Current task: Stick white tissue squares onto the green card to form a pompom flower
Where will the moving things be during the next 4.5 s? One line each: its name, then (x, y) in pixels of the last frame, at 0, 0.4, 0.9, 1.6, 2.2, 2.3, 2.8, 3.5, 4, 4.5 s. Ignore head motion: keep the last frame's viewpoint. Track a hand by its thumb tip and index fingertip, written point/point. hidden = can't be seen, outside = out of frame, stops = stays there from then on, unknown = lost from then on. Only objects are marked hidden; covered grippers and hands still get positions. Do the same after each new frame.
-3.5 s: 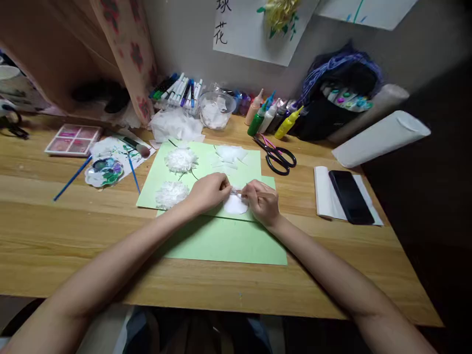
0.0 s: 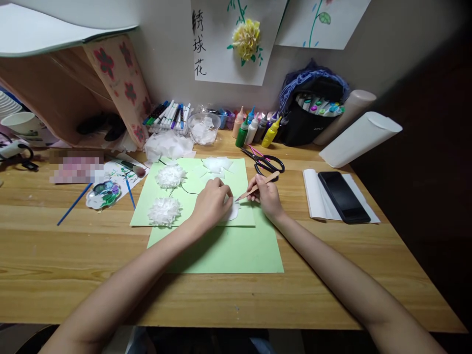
wooden craft stick: (257, 187) (256, 188) (253, 188) (254, 188) (252, 192) (252, 194) (253, 193) (253, 193) (253, 193) (269, 185)
white tissue square: (234, 204) (233, 202) (226, 200) (226, 200) (225, 200) (225, 200) (225, 199) stops
left hand: (230, 196)/(231, 199) (231, 195)/(230, 199) (212, 195)/(219, 189) (213, 196)/(220, 191) (211, 195)/(221, 191) (211, 194)/(221, 191) (217, 193)/(224, 189) (226, 193)/(227, 194) stops
right hand: (258, 174)/(250, 190) (254, 178)/(247, 191) (252, 177)/(245, 191) (252, 178)/(245, 192) (248, 186)/(242, 199) (245, 189)/(239, 202) (252, 184)/(244, 198) (251, 184)/(243, 198) (251, 185)/(243, 198) (261, 179)/(250, 178)

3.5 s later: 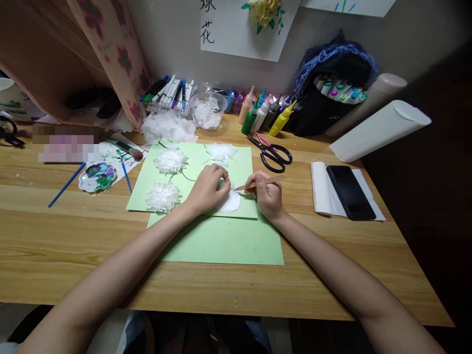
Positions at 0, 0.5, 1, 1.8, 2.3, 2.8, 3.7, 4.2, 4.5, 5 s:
wooden craft stick: (258, 184) (259, 183) (277, 176) (254, 176) (249, 177) (269, 191) (252, 186) (254, 174) (252, 176) (249, 175)
right hand: (258, 174)/(247, 189) (257, 175)/(247, 188) (269, 169)/(256, 167) (236, 186)/(246, 183) (231, 188)/(239, 187) (285, 179)/(263, 201) (250, 173)/(252, 199) (254, 155)/(250, 185) (254, 155)/(248, 184) (246, 158)/(245, 186)

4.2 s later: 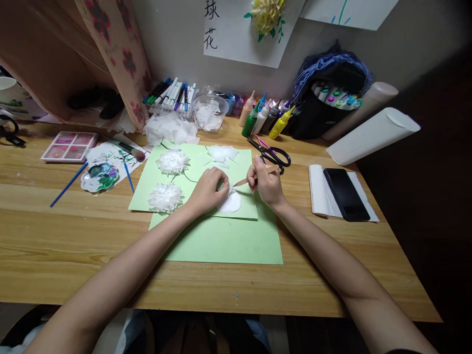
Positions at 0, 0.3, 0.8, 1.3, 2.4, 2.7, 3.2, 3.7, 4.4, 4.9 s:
wooden craft stick: (255, 176) (254, 178) (251, 177) (252, 180) (253, 180) (251, 180) (251, 177) (249, 182) (259, 167) (259, 167)
left hand: (228, 183)/(228, 185) (228, 183)/(228, 186) (228, 183)/(228, 186) (228, 183)/(228, 186) (227, 183)/(228, 185) (228, 183)/(228, 186) (228, 183)/(228, 185) (228, 183)/(228, 186) (215, 167)/(220, 164) (215, 151)/(215, 155)
right hand: (256, 158)/(251, 186) (256, 157)/(249, 186) (248, 160)/(247, 187) (251, 165)/(248, 192) (253, 162)/(250, 189) (250, 163)/(248, 191) (251, 160)/(250, 189) (242, 169)/(247, 194) (270, 147)/(261, 171) (270, 148)/(261, 171)

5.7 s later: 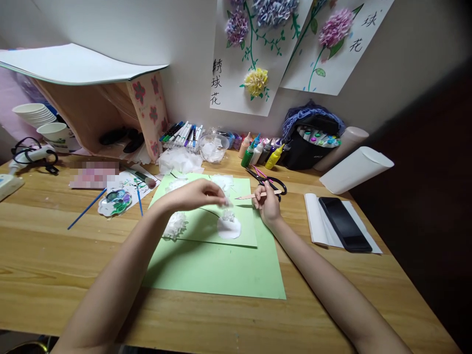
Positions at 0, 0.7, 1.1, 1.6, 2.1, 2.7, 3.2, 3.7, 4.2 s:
wooden craft stick: (258, 195) (268, 206) (267, 207) (262, 208) (259, 209) (259, 210) (258, 210) (249, 207) (253, 208)
white tissue square: (227, 203) (242, 218) (247, 224) (239, 219) (233, 217) stops
left hand: (229, 203)/(226, 207) (240, 214)/(239, 218) (246, 218)/(245, 221) (239, 214)/(238, 217) (215, 212)/(220, 201) (222, 218)/(225, 204) (221, 219)/(225, 205) (212, 213)/(224, 205) (213, 212)/(225, 205)
right hand: (269, 179)/(259, 199) (273, 188)/(269, 213) (278, 185)/(278, 210) (266, 191)/(261, 214) (262, 194)/(256, 215) (262, 193)/(256, 215) (262, 195)/(254, 217) (241, 194)/(246, 217) (251, 191)/(251, 216)

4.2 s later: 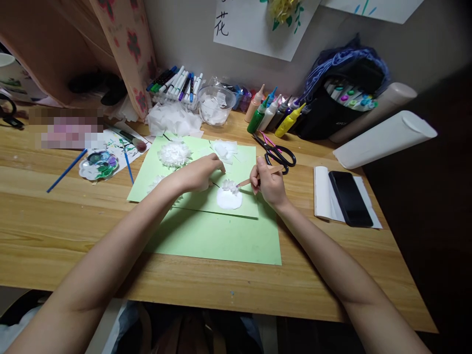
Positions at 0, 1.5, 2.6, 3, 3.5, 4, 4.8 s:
wooden craft stick: (258, 178) (258, 178) (257, 179) (252, 181) (262, 166) (265, 165) (275, 181)
white tissue square: hidden hidden hidden (224, 152) (224, 152) (228, 149) (239, 194)
left hand: (211, 181)/(224, 174) (212, 181)/(225, 174) (209, 182)/(224, 174) (209, 181)/(224, 173) (218, 159)/(221, 152) (224, 141)/(221, 147) (235, 182)/(236, 187)
right hand: (259, 158)/(254, 186) (256, 161)/(252, 189) (252, 164)/(251, 192) (245, 168)/(250, 194) (270, 146)/(265, 170) (275, 145)/(268, 169) (283, 163)/(273, 188)

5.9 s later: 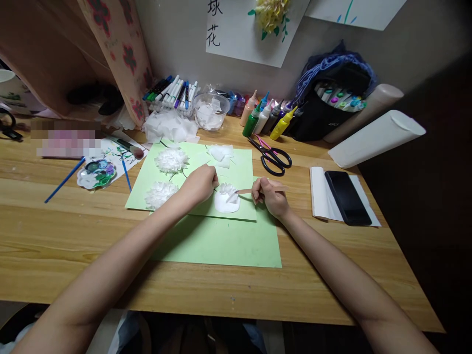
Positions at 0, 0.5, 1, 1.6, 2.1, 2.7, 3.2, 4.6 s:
wooden craft stick: (260, 190) (255, 177) (257, 191) (260, 182) (259, 187) (263, 184) (258, 184) (266, 190)
left hand: (214, 183)/(215, 186) (214, 183)/(215, 186) (214, 183)/(215, 187) (214, 184)/(215, 186) (215, 184)/(215, 187) (215, 183)/(215, 186) (215, 183)/(215, 185) (231, 198)/(223, 203)
right hand: (262, 178)/(256, 200) (251, 159)/(252, 186) (255, 177)/(251, 202) (263, 165)/(256, 188) (260, 170)/(255, 194) (260, 166)/(256, 194) (257, 167)/(253, 193) (271, 172)/(262, 200)

